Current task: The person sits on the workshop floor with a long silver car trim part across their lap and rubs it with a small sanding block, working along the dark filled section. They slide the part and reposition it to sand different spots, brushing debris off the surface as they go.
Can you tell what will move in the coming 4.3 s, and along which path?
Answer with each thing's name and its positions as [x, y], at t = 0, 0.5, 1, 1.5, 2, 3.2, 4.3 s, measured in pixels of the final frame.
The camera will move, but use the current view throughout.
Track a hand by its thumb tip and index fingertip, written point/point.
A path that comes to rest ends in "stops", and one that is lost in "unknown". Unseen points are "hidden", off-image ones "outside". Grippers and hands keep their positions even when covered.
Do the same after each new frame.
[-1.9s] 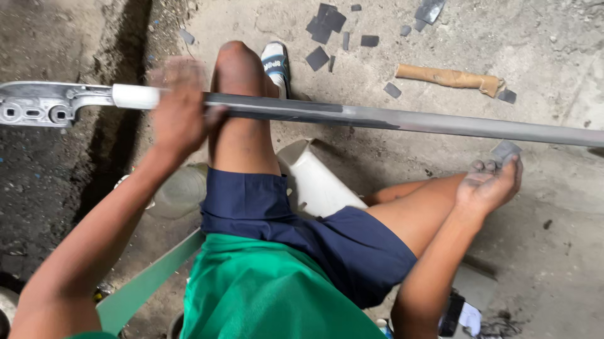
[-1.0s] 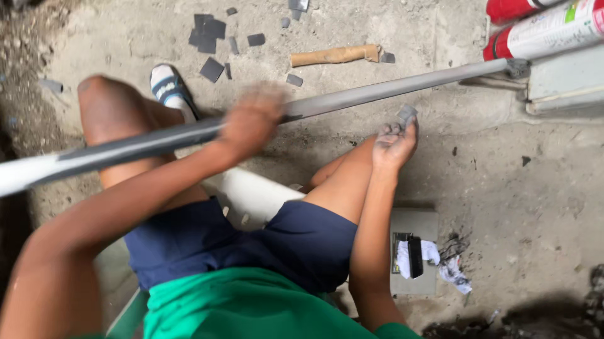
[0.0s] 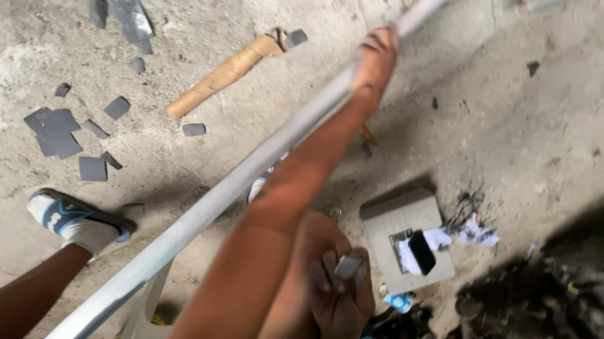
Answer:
long silver car trim rail: [184, 231] [173, 226] [163, 224] [161, 212] [108, 279] [121, 286] [117, 317]
small gray sanding piece: [347, 267] [337, 215] [294, 160] [348, 86] [380, 74] [210, 168] [169, 265]
left hand: [373, 44]/[390, 9] [325, 101]/[355, 83] [156, 248]/[134, 220] [318, 79]/[313, 67] [317, 95]/[331, 53] outside outside
right hand: [369, 266]/[357, 260] [353, 224]/[345, 223] [304, 149]/[300, 146] [359, 88]/[356, 80] [404, 73]/[393, 65] [204, 165]/[205, 155] [169, 271]/[165, 255]

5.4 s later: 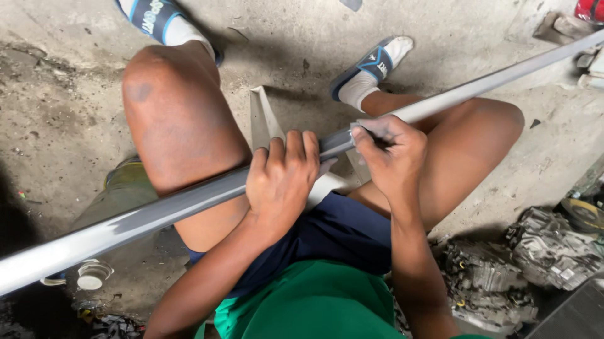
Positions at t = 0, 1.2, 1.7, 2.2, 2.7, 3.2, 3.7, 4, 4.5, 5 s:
long silver car trim rail: [347, 138] [345, 144] [345, 144] [343, 142] [343, 134] [339, 130] [339, 130] [335, 131] [338, 131] [341, 134]
small gray sanding piece: [358, 130] [358, 144] [359, 144] [355, 135] [355, 120] [356, 109] [357, 111] [351, 108] [357, 113] [353, 115]
left hand: [304, 143]/[299, 157] [300, 147]/[300, 157] [301, 150]/[301, 160] [302, 153]/[302, 157] [301, 142]/[301, 148] [299, 132]/[297, 130] [298, 129]/[297, 121] [297, 131]/[296, 121] [301, 127]/[299, 121] [305, 131]/[303, 127]
right hand: [357, 136]/[360, 134] [357, 146]/[361, 141] [356, 148]/[360, 145] [352, 134]/[359, 133] [353, 133]/[359, 129] [350, 125]/[357, 122] [348, 118]/[351, 113] [346, 119]/[351, 116] [348, 119]/[351, 110] [355, 115]/[355, 115]

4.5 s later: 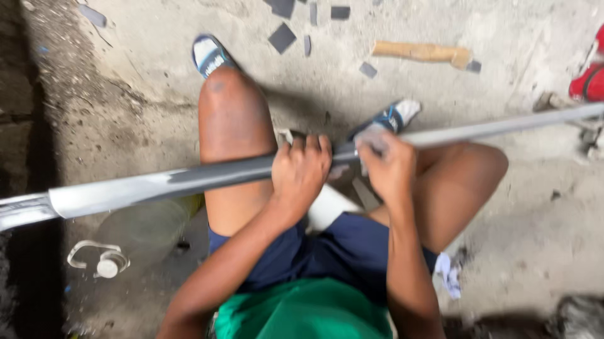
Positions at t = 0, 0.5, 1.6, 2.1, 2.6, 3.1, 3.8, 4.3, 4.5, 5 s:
long silver car trim rail: [349, 153] [351, 155] [351, 154] [344, 145] [333, 135] [334, 135] [349, 146] [349, 148] [351, 154] [348, 156]
small gray sanding piece: [366, 139] [363, 144] [367, 139] [359, 128] [416, 144] [346, 142] [369, 127] [369, 132] [367, 148] [364, 154]
left hand: [318, 146]/[316, 141] [321, 151]/[320, 148] [323, 152]/[320, 146] [316, 142]/[313, 138] [377, 177]/[384, 124] [307, 158]/[280, 131] [307, 145]/[306, 142] [309, 153]/[308, 151] [309, 153]/[309, 154] [306, 155]/[305, 155]
right hand: [358, 144]/[361, 137] [365, 144]/[365, 143] [362, 141]/[366, 141] [363, 133]/[365, 130] [418, 133]/[418, 133] [352, 139]/[354, 135] [357, 137]/[365, 138] [364, 142]/[368, 142] [365, 144]/[367, 146] [362, 152]/[364, 150]

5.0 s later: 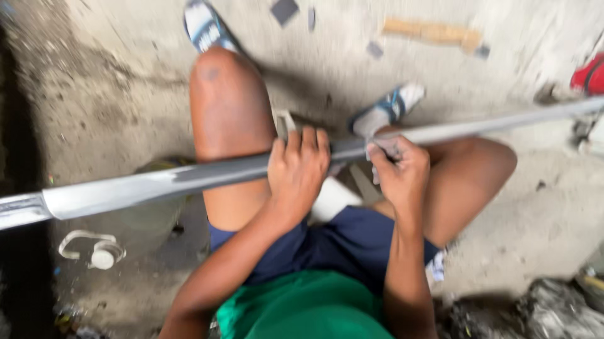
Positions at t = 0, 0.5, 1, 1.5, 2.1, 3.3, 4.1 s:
long silver car trim rail: [359, 148] [359, 150] [359, 149] [362, 142] [362, 147] [366, 142] [362, 130]
small gray sanding piece: [374, 145] [375, 145] [376, 148] [379, 129] [382, 143] [381, 122] [379, 118]
left hand: [314, 144]/[313, 145] [316, 143]/[313, 136] [318, 145]/[317, 130] [320, 142]/[319, 143] [324, 142]/[324, 129] [325, 136]/[323, 131] [325, 136]/[323, 129]
right hand: [372, 143]/[374, 141] [371, 138]/[372, 142] [370, 141]/[371, 138] [372, 132]/[375, 137] [377, 135]/[377, 141] [374, 125]/[379, 132] [374, 119]/[377, 119]

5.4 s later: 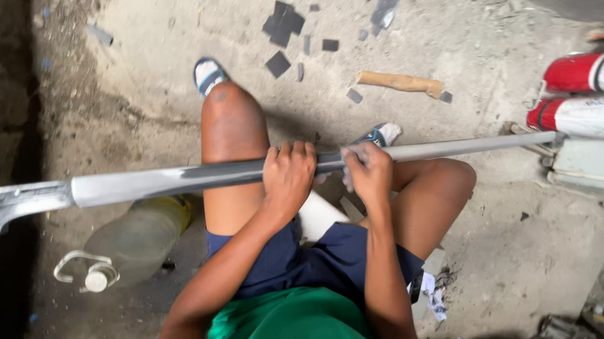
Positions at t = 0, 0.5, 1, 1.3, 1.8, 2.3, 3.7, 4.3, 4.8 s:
long silver car trim rail: [338, 160] [348, 162] [339, 162] [338, 198] [336, 166] [333, 165] [335, 161] [331, 159] [341, 159]
small gray sanding piece: [351, 153] [365, 161] [353, 153] [352, 181] [349, 166] [346, 161] [352, 154] [343, 156] [353, 157]
left hand: [310, 176]/[303, 158] [305, 161]/[305, 158] [304, 161]/[302, 156] [303, 193]/[302, 190] [297, 172]/[298, 167] [312, 181]/[300, 160] [314, 179]/[299, 158] [316, 175]/[301, 156] [317, 175]/[303, 157]
right hand: [348, 158]/[348, 160] [352, 154]/[354, 151] [345, 156]/[357, 165] [345, 178]/[349, 182] [342, 177]/[346, 171] [338, 155]/[342, 158] [348, 159]/[356, 147] [344, 160]/[344, 153] [346, 157]/[347, 155]

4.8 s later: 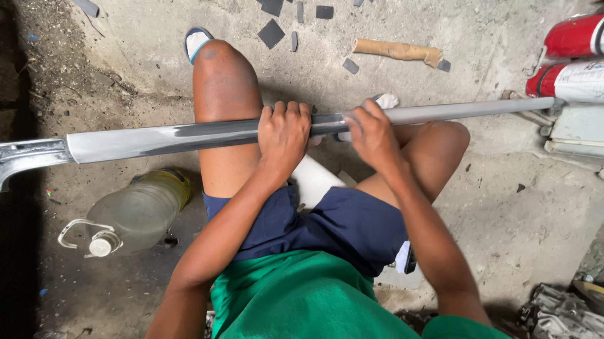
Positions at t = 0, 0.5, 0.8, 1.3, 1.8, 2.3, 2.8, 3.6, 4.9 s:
long silver car trim rail: [338, 121] [329, 123] [329, 121] [328, 116] [330, 113] [335, 116] [339, 117] [333, 116] [323, 115]
small gray sanding piece: [349, 118] [333, 117] [330, 122] [325, 121] [336, 119] [364, 116] [349, 116] [340, 104] [332, 104]
left hand: [313, 139]/[299, 120] [314, 141]/[299, 120] [307, 140]/[295, 119] [300, 138]/[284, 114] [296, 135]/[278, 112] [303, 135]/[286, 112] [310, 136]/[292, 115] [314, 134]/[296, 112] [293, 112]/[290, 108]
right hand: [342, 118]/[343, 116] [335, 121]/[337, 117] [331, 126]/[331, 121] [335, 126]/[336, 121] [335, 122]/[337, 115] [349, 117]/[350, 113] [344, 117]/[342, 120] [340, 113]/[343, 113] [334, 114]/[339, 114]

